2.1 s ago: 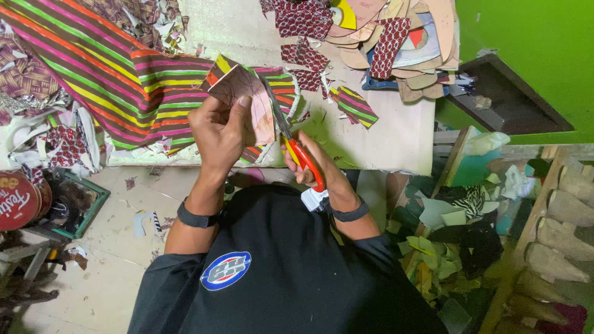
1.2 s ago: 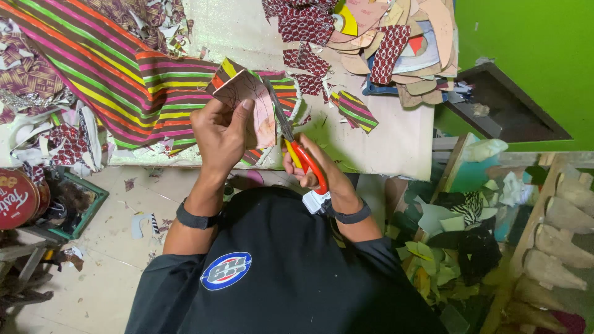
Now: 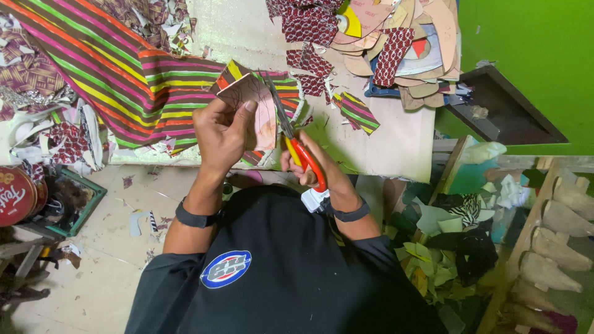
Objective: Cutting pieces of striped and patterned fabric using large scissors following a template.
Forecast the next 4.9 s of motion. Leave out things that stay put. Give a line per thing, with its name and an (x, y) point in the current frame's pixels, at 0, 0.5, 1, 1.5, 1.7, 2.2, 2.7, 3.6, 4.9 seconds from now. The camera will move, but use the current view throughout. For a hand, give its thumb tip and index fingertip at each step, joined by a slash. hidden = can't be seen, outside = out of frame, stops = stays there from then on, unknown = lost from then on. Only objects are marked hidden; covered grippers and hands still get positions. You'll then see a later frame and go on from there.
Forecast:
large scissors with red and yellow handles: (290, 135) (290, 135) (289, 134) (288, 132) (290, 134) (289, 133) (291, 132) (291, 125) (309, 136)
curved pink template: (256, 108) (258, 110) (258, 110) (259, 111) (259, 111) (259, 110) (260, 110) (230, 102) (280, 129)
small striped fabric cutout: (230, 75) (231, 77) (231, 77) (232, 78) (233, 79) (235, 80) (236, 79) (200, 75) (259, 121)
left hand: (250, 102)/(253, 101) (251, 104)/(253, 100) (251, 105)/(252, 103) (252, 106)/(253, 106) (253, 106)/(254, 105) (254, 107)/(255, 108) (255, 107)/(256, 106) (234, 104)/(230, 103) (250, 113)/(246, 133)
right hand: (306, 182)/(287, 142) (310, 183)/(284, 144) (307, 182)/(285, 146) (309, 180)/(286, 141) (305, 181)/(285, 143) (308, 180)/(284, 137) (307, 179)/(294, 147) (295, 140)/(303, 128) (313, 150)/(321, 144)

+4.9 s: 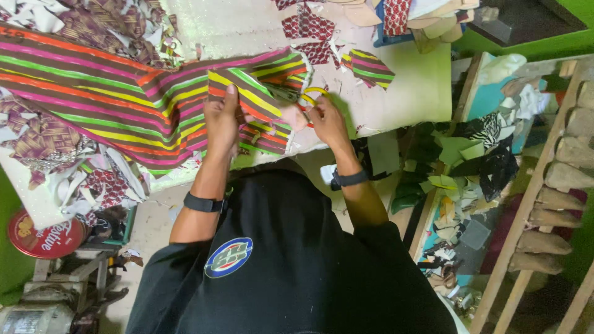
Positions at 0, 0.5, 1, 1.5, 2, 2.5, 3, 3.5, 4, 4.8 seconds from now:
large scissors with red and yellow handles: (295, 98) (295, 98) (295, 98) (295, 98) (295, 98) (298, 79) (285, 76) (290, 72) (275, 48) (304, 82)
small striped fabric cutout: (247, 96) (296, 104) (362, 95) (352, 52) stops
large multicolored striped fabric: (148, 107) (148, 107) (148, 107) (148, 107) (148, 107) (148, 107) (148, 107) (148, 107) (148, 107) (166, 79)
left hand: (231, 89)/(234, 111) (292, 93)/(292, 91) (361, 78)/(356, 79) (356, 54)/(352, 44) (294, 62)/(294, 59) (194, 103)/(198, 97) (124, 109)/(127, 104) (81, 116)/(84, 111) (84, 125)/(87, 123) (205, 103)/(202, 99)
right hand: (310, 108)/(317, 99) (327, 122)/(330, 126) (398, 102)/(397, 105) (410, 83)/(414, 83) (389, 80)/(391, 76) (318, 95)/(320, 82) (296, 96)/(306, 81) (305, 90)/(311, 81) (281, 88)/(280, 64) (298, 109)/(301, 99)

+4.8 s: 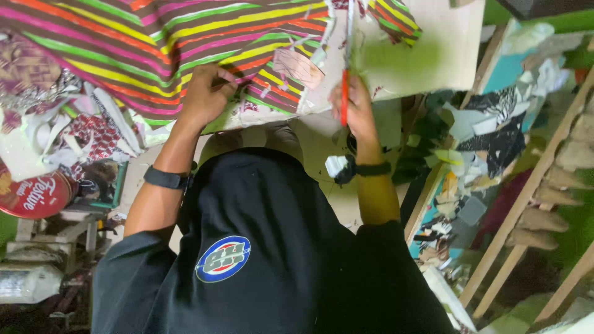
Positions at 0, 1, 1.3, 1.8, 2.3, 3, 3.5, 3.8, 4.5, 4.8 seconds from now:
large scissors with red and yellow handles: (347, 65) (390, 61) (406, 70) (403, 80) (421, 89) (437, 79) (434, 73) (429, 70) (431, 66) (423, 62)
curved pink template: (299, 68) (345, 60) (359, 65) (359, 77) (374, 84) (386, 73) (383, 69) (378, 70) (378, 68) (373, 66)
large multicolored striped fabric: (181, 46) (198, 37) (180, 29) (140, 13) (114, 23) (95, 19) (95, 19) (93, 21) (104, 19) (102, 22)
maroon and white patterned fabric piece: (338, 8) (338, 8) (338, 8) (338, 8) (338, 8) (338, 8) (338, 8) (338, 8) (338, 8) (282, 11)
left hand: (232, 84)/(228, 79) (197, 24)/(203, 11) unknown
right hand: (334, 95)/(339, 84) (362, 82)/(376, 81) (373, 90)/(388, 87) (372, 99)/(388, 98) (388, 109)/(405, 107) (401, 99)/(420, 95) (399, 95)/(417, 91) (398, 92)/(417, 89) (398, 89)/(417, 86) (395, 87)/(414, 79)

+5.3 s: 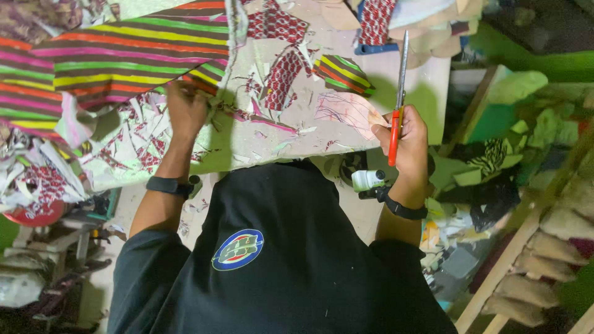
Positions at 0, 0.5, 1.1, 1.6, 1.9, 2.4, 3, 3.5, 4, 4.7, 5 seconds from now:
large scissors with red and yellow handles: (399, 106) (383, 101) (385, 96) (374, 93) (355, 91) (327, 87) (289, 93) (279, 95) (269, 100) (307, 109) (310, 109)
curved pink template: (351, 109) (337, 110) (339, 104) (329, 105) (311, 105) (282, 106) (249, 111) (245, 111) (242, 113) (247, 117) (248, 124)
large multicolored striped fabric: (107, 60) (118, 63) (116, 68) (116, 68) (116, 72) (133, 86) (144, 82) (150, 83) (154, 89) stops
left hand: (203, 92)/(195, 86) (194, 88)/(192, 88) (195, 104)/(190, 99) (190, 93)/(186, 97) (196, 106)/(193, 102) (233, 126)/(221, 111) (245, 132)/(237, 115) (247, 136)/(241, 116) (243, 116)/(242, 107) (246, 122)/(243, 111) (250, 130)/(245, 119)
right hand: (374, 127)/(390, 123) (362, 123)/(377, 114) (364, 118)/(379, 110) (357, 116)/(372, 106) (341, 117)/(355, 105) (311, 119)/(325, 106) (278, 123)/(288, 113) (272, 125)/(280, 112) (267, 125)/(275, 111) (287, 127)/(293, 126) (282, 131)/(299, 129)

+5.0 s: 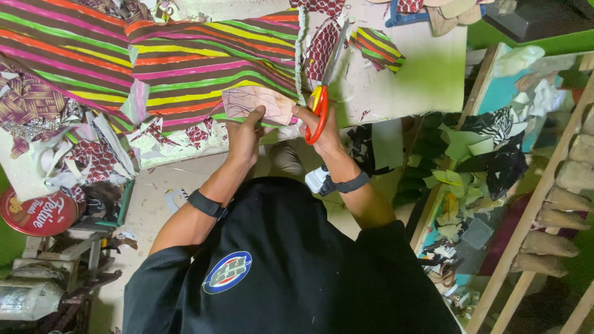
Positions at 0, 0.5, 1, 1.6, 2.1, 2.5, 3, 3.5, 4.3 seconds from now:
large scissors with red and yellow handles: (324, 84) (304, 91) (329, 123) (294, 155) (289, 149) (287, 141) (282, 138) stops
curved pink template: (259, 102) (257, 111) (251, 102) (244, 81) (241, 83) (248, 84) (253, 93) stops
large multicolored striped fabric: (160, 70) (160, 64) (163, 54) (172, 50) (158, 52) (165, 48) (162, 51) (161, 59) (163, 61)
left hand: (261, 109)/(255, 98) (271, 111)/(268, 101) (265, 103)/(264, 99) (257, 80)/(260, 79) (256, 81)/(259, 81) (260, 85)/(262, 84) (266, 94)/(261, 94) stops
right hand: (294, 109)/(312, 106) (287, 118)/(297, 106) (323, 137)/(324, 141) (294, 171)/(293, 159) (292, 160)/(282, 158) (287, 156)/(277, 152) (279, 151)/(267, 150) (281, 152)/(268, 155) (277, 154)/(268, 157)

